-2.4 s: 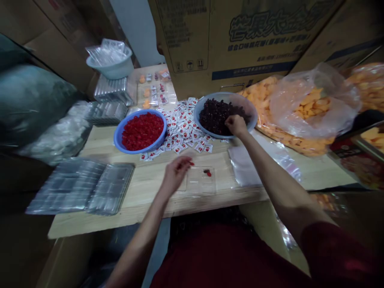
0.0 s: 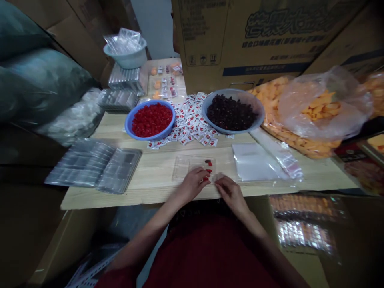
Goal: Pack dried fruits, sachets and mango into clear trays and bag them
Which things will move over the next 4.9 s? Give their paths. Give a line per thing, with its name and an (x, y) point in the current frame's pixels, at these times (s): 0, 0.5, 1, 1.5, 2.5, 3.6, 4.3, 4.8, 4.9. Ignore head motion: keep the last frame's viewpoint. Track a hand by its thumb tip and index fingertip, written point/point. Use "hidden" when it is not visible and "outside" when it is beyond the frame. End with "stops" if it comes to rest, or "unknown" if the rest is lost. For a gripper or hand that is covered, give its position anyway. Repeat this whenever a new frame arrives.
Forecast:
orange mango piece: hidden hidden hidden hidden hidden (336, 99) (184, 163) stops
white and red sachet: hidden hidden (183, 142) (190, 160) (198, 163) stops
white and red sachet: hidden hidden (213, 142) (219, 148) (197, 176) stops
left hand: (211, 182)/(212, 179) (205, 172)/(207, 174) (186, 144)/(185, 143) (190, 158)/(189, 162) (187, 172)/(185, 164) (183, 166)/(182, 162) (182, 165)/(182, 164) (183, 162)/(185, 157) (181, 167)/(186, 164)
right hand: (218, 184)/(216, 188) (222, 177)/(216, 173) (213, 145)/(211, 140) (220, 151)/(218, 151) (292, 138)/(288, 133) (333, 94)/(347, 100) (189, 165)/(186, 163) (197, 185)/(189, 179) (198, 183)/(191, 180)

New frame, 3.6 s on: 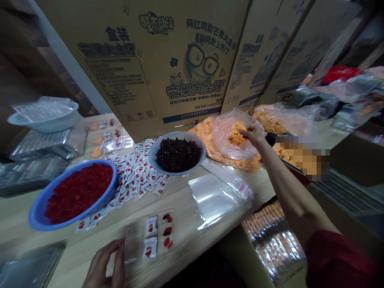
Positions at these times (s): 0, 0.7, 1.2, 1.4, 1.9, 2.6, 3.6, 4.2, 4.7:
orange mango piece: (242, 130) (132, 237) (138, 236) (139, 234) (144, 232) stops
orange mango piece: hidden hidden hidden hidden hidden hidden (244, 133) (136, 236) (134, 255)
open plastic bag of mango: (236, 136) (236, 136) (236, 136) (236, 136) (236, 136) (238, 126) (237, 134) stops
left hand: (125, 249)/(125, 241) (125, 247)/(127, 242) (131, 236)/(134, 226) (129, 246)/(137, 236) (131, 248)/(138, 236) (116, 255)/(115, 240) (124, 249)/(127, 237) (135, 245)/(137, 236) (132, 249)/(138, 244)
right hand: (238, 128)/(247, 131) (132, 245)/(133, 237) (156, 263)/(143, 260) (157, 259)/(145, 259) (158, 267)/(147, 263) (233, 129)/(232, 128) (239, 127)/(243, 132) (138, 244)/(141, 239) (142, 250)/(135, 245)

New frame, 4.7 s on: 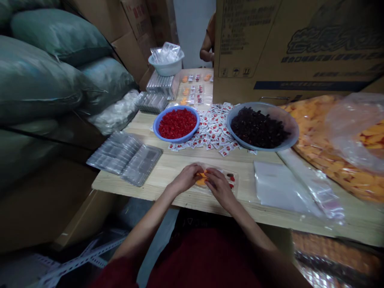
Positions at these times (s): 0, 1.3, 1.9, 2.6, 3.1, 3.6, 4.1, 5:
clear compartment tray: (216, 181) (216, 181) (216, 183) (216, 185) (216, 179) (212, 174) (220, 197) (205, 184)
clear tray lid: hidden (142, 163) (143, 163) (215, 185) (216, 178) (212, 173) (221, 197) (207, 184)
orange mango piece: (205, 171) (205, 171) (205, 171) (204, 174) (205, 170) (202, 165) (205, 186) (192, 183)
orange mango piece: (201, 181) (201, 182) (201, 182) (202, 184) (203, 179) (200, 174) (204, 199) (197, 194)
white and red sachet: (216, 173) (216, 173) (216, 173) (218, 175) (218, 172) (213, 166) (220, 187) (203, 175)
white and red sachet: (214, 188) (214, 188) (214, 188) (215, 189) (214, 185) (211, 179) (219, 205) (208, 190)
red dried fruit piece: (227, 192) (227, 192) (227, 192) (229, 195) (228, 190) (224, 183) (236, 209) (221, 185)
left hand: (200, 176)/(204, 176) (156, 161)/(151, 164) (153, 162)/(153, 164) (185, 185)/(191, 186) (199, 168)/(198, 163) (196, 165)/(197, 166) (206, 189)/(206, 184) (198, 187)/(198, 182)
right hand: (207, 181)/(203, 175) (225, 189)/(225, 177) (230, 191)/(229, 181) (237, 191)/(236, 183) (236, 183)/(239, 176) (230, 173)/(233, 168) (243, 196)/(242, 184) (262, 185)/(260, 185)

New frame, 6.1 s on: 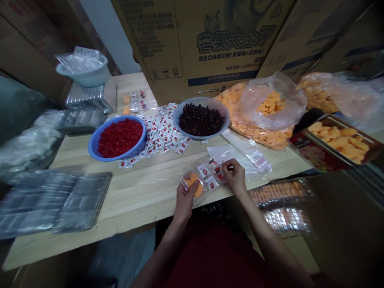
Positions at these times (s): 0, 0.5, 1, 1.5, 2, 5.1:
clear compartment tray: (205, 178) (209, 182) (210, 182) (222, 181) (231, 166) (138, 109)
clear tray lid: (205, 177) (209, 181) (210, 182) (222, 180) (231, 166) hidden
small clear packaging bag: (231, 162) (233, 166) (233, 167) (236, 169) (237, 165) (139, 109)
orange mango piece: (191, 179) (197, 183) (198, 183) (213, 187) (224, 170) hidden
orange mango piece: (197, 190) (202, 194) (203, 193) (219, 196) hidden hidden
left hand: (198, 182)/(194, 176) (203, 185)/(200, 181) (205, 185)/(201, 180) (212, 192)/(214, 188) (216, 181)/(209, 180) (36, 201)/(35, 202)
right hand: (224, 166)/(224, 168) (220, 170)/(220, 173) (222, 167)/(220, 171) (230, 182)/(226, 183) (224, 183)/(219, 185) unknown

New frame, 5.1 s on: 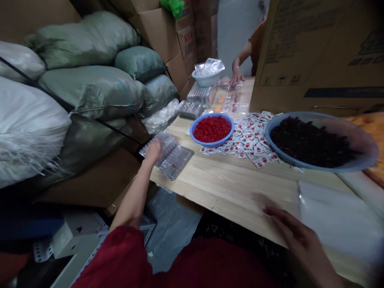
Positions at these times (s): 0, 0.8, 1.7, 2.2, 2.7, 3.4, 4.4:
clear compartment tray: (157, 149) (244, 182) (249, 185) stops
red dried fruit piece: hidden hidden hidden (206, 130) (269, 180) stops
dark dried fruit piece: hidden hidden hidden (281, 143) (297, 156) (270, 180) (270, 180)
red dried fruit piece: hidden hidden hidden hidden hidden (211, 133) (265, 187)
dark dried fruit piece: hidden hidden hidden hidden hidden (341, 148) (275, 183)
left hand: (163, 147)/(163, 147) (231, 201)/(226, 207) (214, 138)/(215, 137) (211, 131)/(211, 129) (272, 181)/(272, 182) (216, 132)/(212, 132) (261, 180)/(265, 181)

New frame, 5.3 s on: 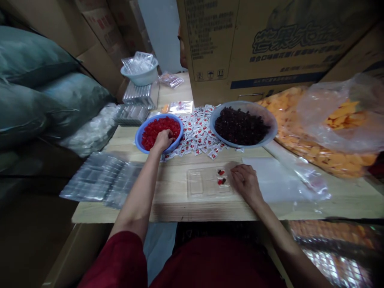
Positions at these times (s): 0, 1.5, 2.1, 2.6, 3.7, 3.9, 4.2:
white and red sachet: hidden hidden hidden (214, 151) (207, 174) stops
red dried fruit piece: (172, 136) (224, 189) (223, 188) (223, 188) hidden hidden hidden
left hand: (173, 139)/(172, 137) (228, 192)/(231, 192) (220, 184)/(223, 182) (214, 155)/(215, 155) (205, 172)/(205, 172) (205, 175)/(206, 173) (203, 175)/(205, 175)
right hand: (233, 173)/(229, 173) (232, 191)/(229, 189) (249, 180)/(245, 177) (238, 154)/(237, 153) (212, 199)/(207, 194) (210, 196)/(206, 193) (214, 195)/(205, 190)

